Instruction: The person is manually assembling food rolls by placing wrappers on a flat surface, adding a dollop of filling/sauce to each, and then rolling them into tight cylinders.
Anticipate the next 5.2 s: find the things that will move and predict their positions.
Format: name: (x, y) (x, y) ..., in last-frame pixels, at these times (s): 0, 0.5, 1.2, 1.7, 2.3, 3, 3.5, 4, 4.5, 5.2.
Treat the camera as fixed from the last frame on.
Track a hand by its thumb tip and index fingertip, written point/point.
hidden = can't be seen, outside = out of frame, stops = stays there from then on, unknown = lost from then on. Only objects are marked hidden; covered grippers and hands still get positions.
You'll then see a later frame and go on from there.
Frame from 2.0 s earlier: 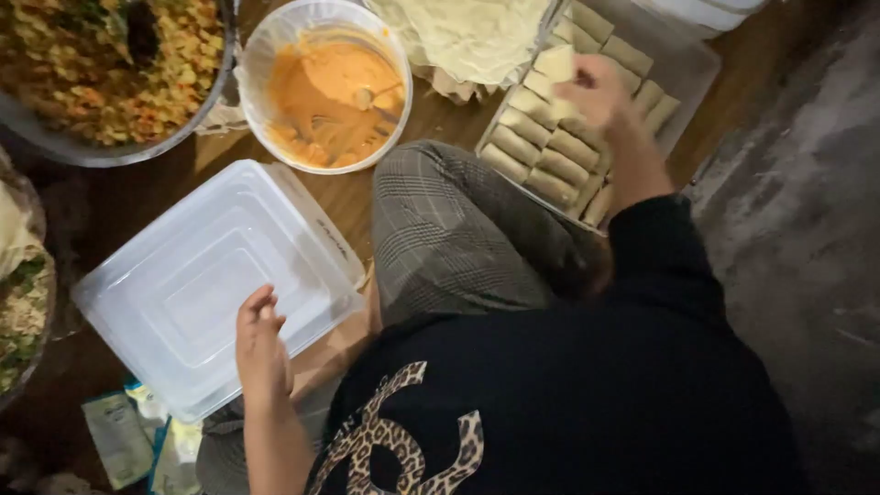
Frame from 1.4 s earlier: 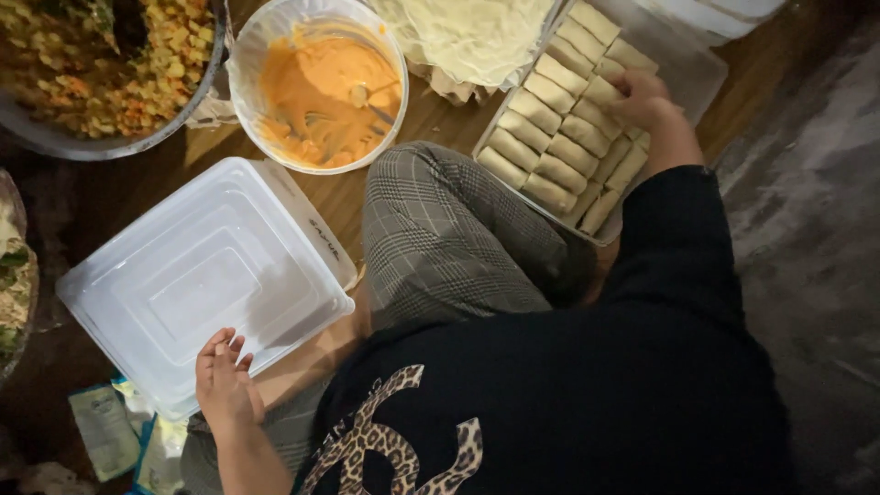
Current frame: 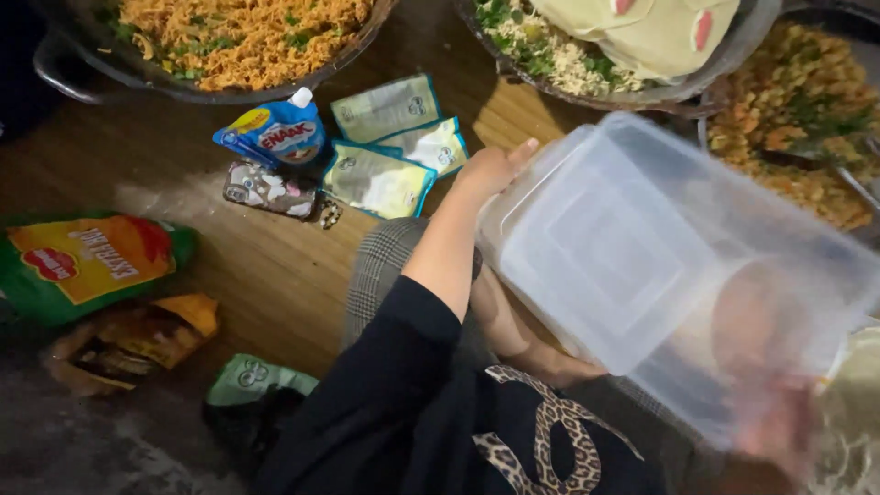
translucent rectangular plastic lid: (687, 275) outside outside (878, 55) stops
tray lined with six wrappers: (649, 28) (649, 28) (649, 28) outside outside outside outside (653, 5) (644, 111) (680, 252)
left hand: (536, 140)/(513, 177) (538, 142)/(522, 155) (547, 131)/(535, 134) (542, 128)/(531, 127) (542, 129)/(529, 128) (541, 130)/(532, 129) (541, 124)/(532, 125) (573, 139)/(572, 115) (533, 159)/(549, 133) (557, 200)/(592, 186)
right hand: (780, 381)/(806, 357) outside (840, 76)/(857, 73) (700, 6)/(691, 38) (701, 5)/(702, 34) outside outside (752, 47)/(737, 44) (708, 199)/(704, 182) outside/(835, 303)

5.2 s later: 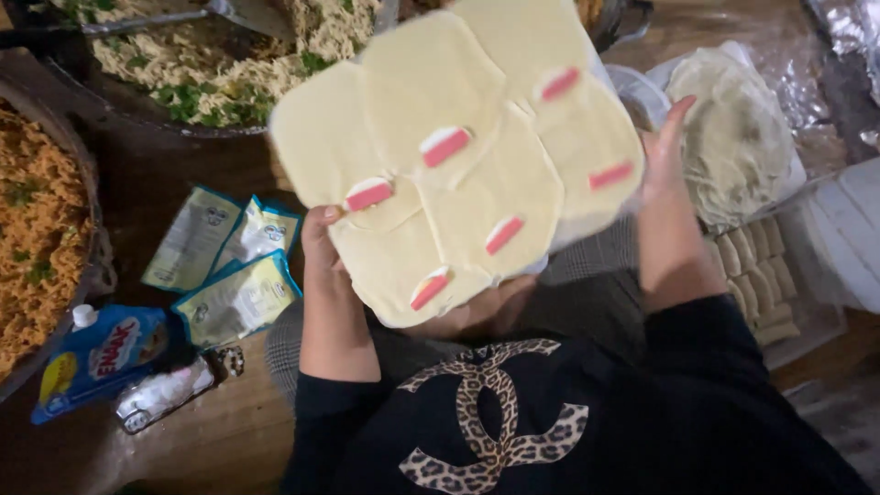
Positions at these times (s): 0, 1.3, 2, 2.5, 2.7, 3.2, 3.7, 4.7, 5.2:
tray lined with six wrappers: (461, 158) (449, 179) stops
small metal spoon: hidden (629, 163) (634, 139) (568, 157) (578, 148) (605, 127) (466, 168) (619, 131) (583, 146)
left hand: (337, 207)/(359, 168) (320, 164)/(313, 155) (346, 156)/(313, 150) (348, 141)/(339, 191) (360, 125)/(355, 180) (329, 145)/(330, 180) (316, 155)/(323, 180) (292, 172)/(301, 189) (311, 166)/(316, 186)
right hand: (686, 100)/(594, 91) (589, 144)/(543, 167) (631, 160)/(635, 166) (580, 175)/(580, 175) (587, 161)/(582, 159) (617, 148)/(612, 139) (509, 182)/(492, 170) (616, 137)/(616, 130) (594, 163)/(587, 157)

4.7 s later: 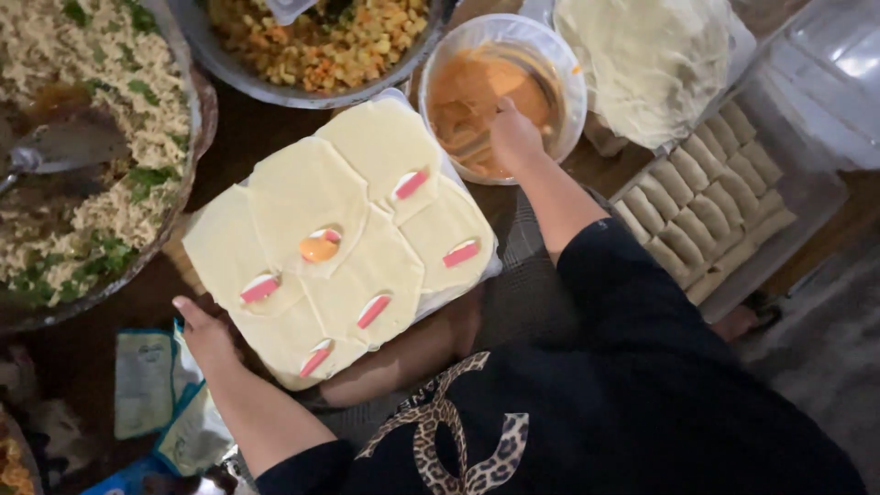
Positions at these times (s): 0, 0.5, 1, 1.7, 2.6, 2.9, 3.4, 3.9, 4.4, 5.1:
small metal spoon: (498, 110) (466, 142) (459, 130) (494, 112) (459, 135) (469, 139) (507, 213) (489, 94) (459, 144) (384, 306)
right hand: (497, 119)/(498, 105) (486, 155)/(478, 149) (490, 151)/(482, 137) (515, 125)/(512, 122) (479, 154)/(475, 148) (501, 160)/(495, 147) (551, 234)/(533, 224) (483, 111)/(475, 101) (479, 149)/(473, 147) (435, 304)/(410, 299)

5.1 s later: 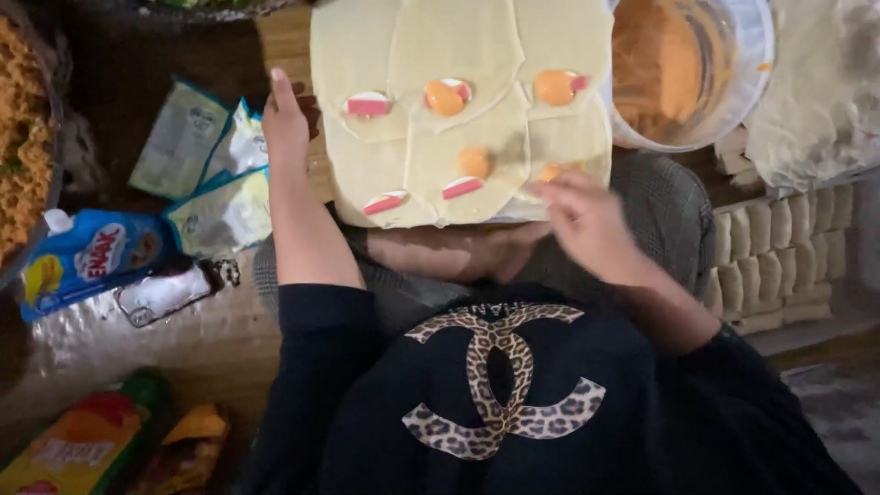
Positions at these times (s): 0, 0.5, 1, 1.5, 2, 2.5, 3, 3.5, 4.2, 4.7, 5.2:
small metal spoon: (506, 176) (685, 58) (649, 82) (634, 84) (564, 52) (389, 97) (381, 89) (391, 190) (717, 67) (652, 101) (633, 93)
left hand: (272, 73)/(305, 89) (279, 66)/(310, 86) (294, 63)/(297, 96) (284, 73)/(289, 98) (269, 68)/(297, 84) (250, 68)/(290, 80) (251, 68)/(280, 79) (247, 71)/(283, 83) (278, 68)/(291, 91) (300, 66)/(299, 96) (289, 56)/(292, 88)
right hand: (556, 199)/(536, 182) (705, 101)/(695, 82) (646, 108)/(633, 92) (659, 107)/(653, 95) (597, 89)/(590, 68) (441, 110)/(420, 96) (427, 109)/(413, 96) (438, 203)/(420, 191) (708, 100)/(718, 95) (677, 123)/(669, 126) (662, 115)/(650, 106)

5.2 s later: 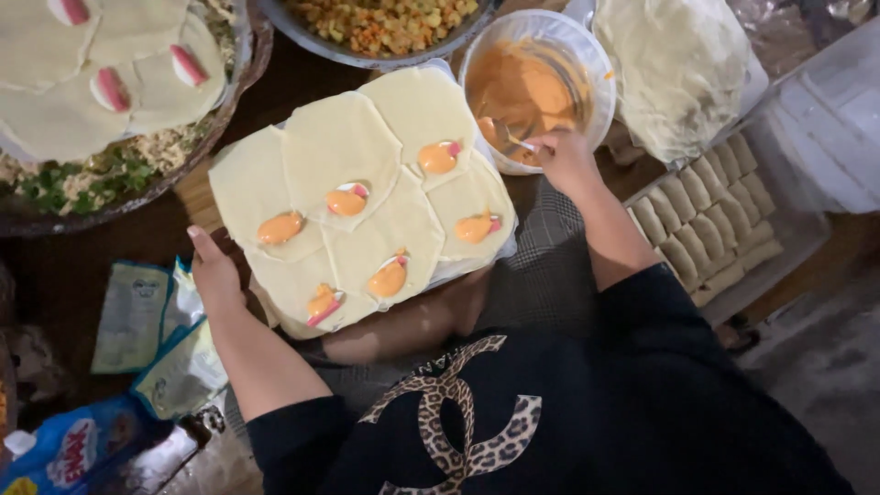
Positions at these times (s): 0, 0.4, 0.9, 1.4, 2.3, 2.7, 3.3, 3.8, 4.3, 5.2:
small metal spoon: (509, 138) (524, 122) (325, 303) (324, 307) (371, 202) (383, 180) (478, 156) (545, 148) (537, 149) (527, 152)
left hand: (195, 223)/(214, 240) (186, 233)/(217, 229) (162, 250)/(210, 236) (164, 251)/(211, 236) (165, 245)/(203, 236) (170, 240)/(216, 234) (180, 237)/(219, 234) (193, 231)/(225, 228) stops
right hand: (540, 147)/(528, 142) (554, 153)/(552, 135) (367, 299)/(348, 295) (370, 304)/(348, 301) (412, 214)/(395, 204) (426, 191)/(409, 183) (512, 175)/(500, 166) (565, 143)/(566, 144) (562, 148)/(557, 146) (536, 161)/(529, 154)

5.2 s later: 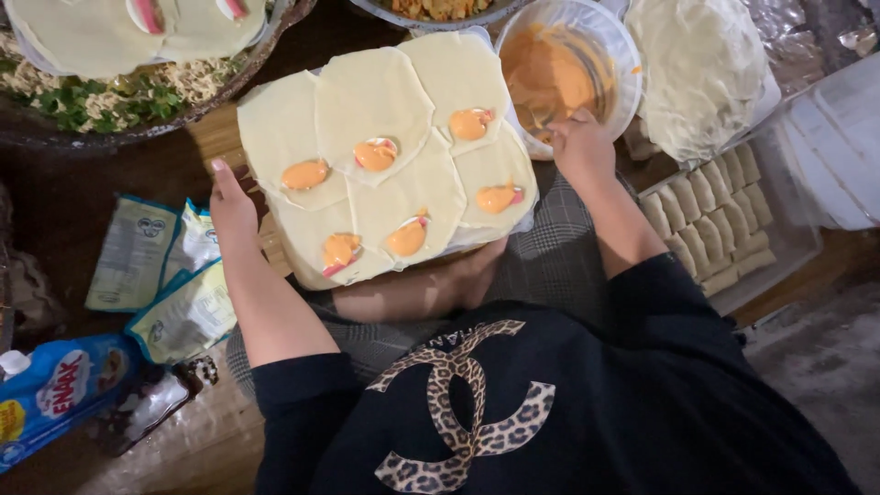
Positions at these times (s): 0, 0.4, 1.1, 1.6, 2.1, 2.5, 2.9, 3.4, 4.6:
small metal spoon: (550, 127) (548, 127) (566, 182) (517, 120) (518, 113) (512, 112) (513, 115) (510, 117) (474, 144)
left hand: (220, 156)/(239, 172) (211, 161)/(240, 168) (205, 167)/(231, 174) (214, 161)/(236, 172) (220, 160)/(239, 174) (226, 164)/(239, 188) (230, 160)/(239, 175) stops
right hand: (558, 135)/(551, 128) (582, 153)/(574, 140) (598, 198)/(586, 189) (553, 139)/(539, 127) (550, 134)/(540, 121) (545, 134)/(535, 121) (547, 135)/(536, 125) (542, 132)/(531, 125) (511, 164)/(503, 155)

